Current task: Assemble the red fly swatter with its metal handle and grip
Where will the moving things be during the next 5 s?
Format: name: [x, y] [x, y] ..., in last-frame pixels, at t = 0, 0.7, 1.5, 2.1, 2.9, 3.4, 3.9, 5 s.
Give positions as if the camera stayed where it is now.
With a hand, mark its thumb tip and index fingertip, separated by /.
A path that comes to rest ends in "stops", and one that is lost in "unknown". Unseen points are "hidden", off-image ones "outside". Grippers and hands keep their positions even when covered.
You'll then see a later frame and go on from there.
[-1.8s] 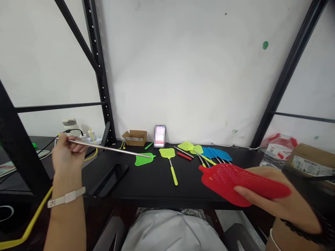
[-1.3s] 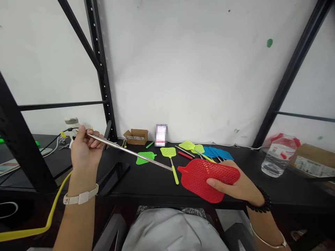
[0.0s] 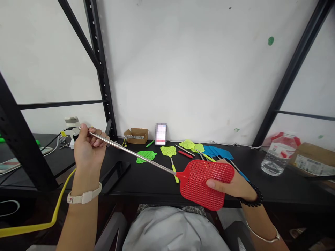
red fly swatter head: [206, 183] [207, 179] stops
left hand: [84, 124]/[91, 133] [68, 124]/[84, 135] [71, 123]/[86, 135] [77, 123]/[89, 135] [80, 123]/[89, 136] [81, 123]/[91, 136] stops
right hand: [206, 181]/[208, 189] [209, 174]/[202, 172] [209, 170]/[202, 165] [210, 170]/[203, 165] [209, 170]/[202, 167] stops

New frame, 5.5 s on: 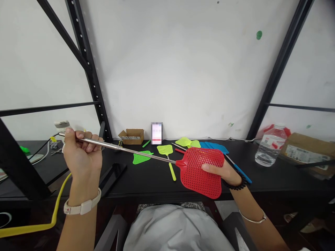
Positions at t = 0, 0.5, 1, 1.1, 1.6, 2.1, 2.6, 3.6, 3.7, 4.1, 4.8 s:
red fly swatter head: [202, 172] [200, 172] [201, 172] [201, 172] [200, 172] [200, 172] [200, 172] [197, 170] [197, 170] [192, 169] [113, 240]
telescopic metal handle rod: [120, 148] [120, 148] [119, 148] [119, 148] [119, 148] [119, 149] [119, 148] [116, 148] [116, 148] [110, 146] [85, 176]
left hand: [69, 128]/[79, 141] [69, 129]/[78, 141] [70, 128]/[79, 141] [70, 128]/[79, 141] [70, 128]/[79, 141] [69, 128]/[78, 141] [68, 128]/[77, 141] [64, 129]/[74, 142] [64, 129]/[74, 142] [57, 128]/[71, 141] [81, 130]/[83, 139]
right hand: [202, 166]/[196, 166] [201, 167]/[198, 170] [201, 166]/[198, 170] [201, 166]/[197, 169] [201, 166]/[196, 168] [200, 166]/[195, 168] [200, 166]/[195, 166] [198, 161]/[193, 160] [197, 161]/[194, 160] [191, 162]/[187, 160] [186, 155]/[185, 151]

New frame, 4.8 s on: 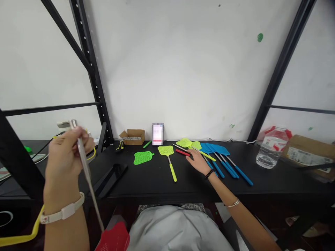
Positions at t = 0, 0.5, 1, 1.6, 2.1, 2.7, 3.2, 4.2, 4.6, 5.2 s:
red fly swatter head: [114, 239] [145, 214] [149, 219] [150, 221] stops
telescopic metal handle rod: [87, 176] [143, 177] [150, 180] [159, 184] [165, 188] [167, 190] [168, 190] [171, 193] [171, 193] [167, 189]
red handle grip: [182, 153] [183, 152] [182, 153] hidden [189, 151] [193, 152] [191, 153] [194, 155] [194, 152] [189, 147]
left hand: [84, 130]/[86, 139] [145, 159]/[143, 167] [155, 161]/[151, 170] [169, 167]/[163, 176] [178, 173]/[171, 182] [181, 176]/[173, 185] [183, 178]/[175, 186] [189, 181]/[180, 188] [189, 179]/[182, 185] [184, 173]/[178, 179]
right hand: [186, 156]/[186, 152] [187, 160]/[186, 158] [185, 161]/[183, 159] [198, 146]/[188, 142] [218, 150]/[203, 140] [219, 152]/[208, 139] [218, 154]/[208, 141] [214, 164]/[206, 146] [211, 166]/[206, 143] [198, 169]/[194, 150]

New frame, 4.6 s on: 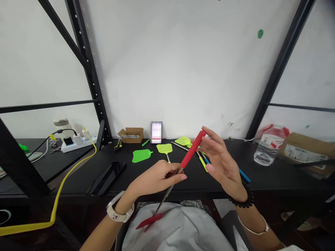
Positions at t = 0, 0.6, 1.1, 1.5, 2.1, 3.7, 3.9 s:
red fly swatter head: [150, 220] [149, 220] [147, 218] [147, 220] [159, 224] [154, 173] [155, 177]
telescopic metal handle rod: [169, 190] [166, 187] [156, 178] [154, 179] [152, 174] [155, 126] [154, 123]
red handle grip: [193, 149] [187, 145] [162, 140] [157, 142] [142, 126] [152, 67] [149, 64]
left hand: [187, 176]/[180, 182] [182, 170]/[176, 176] [167, 157]/[162, 164] [164, 158]/[158, 165] [152, 147]/[153, 156] [162, 158]/[156, 165] [163, 159]/[154, 167]
right hand: [209, 164]/[204, 140] [196, 166]/[192, 147] [170, 141]/[164, 126] [165, 144]/[159, 132] [143, 129]/[139, 102] [146, 56]/[151, 30] [142, 49]/[143, 20]

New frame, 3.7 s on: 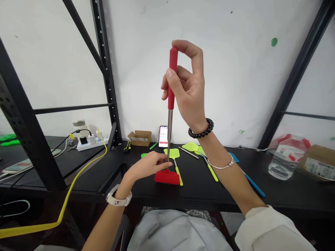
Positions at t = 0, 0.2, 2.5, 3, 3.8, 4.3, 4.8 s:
red fly swatter head: [167, 177] [169, 182] [170, 169] [172, 172] [171, 207] [196, 244] [199, 247]
telescopic metal handle rod: [170, 131] [169, 129] [172, 129] [171, 133] [172, 149] [185, 184] [188, 186]
red handle grip: [172, 78] [169, 75] [175, 86] [171, 86] [173, 91] [181, 141] [183, 142]
right hand: [169, 69]/[175, 47] [165, 63]/[167, 38] [173, 78]/[171, 70] [167, 81]/[165, 65] [170, 77]/[168, 71] [176, 137]/[176, 132] [179, 139]/[179, 133]

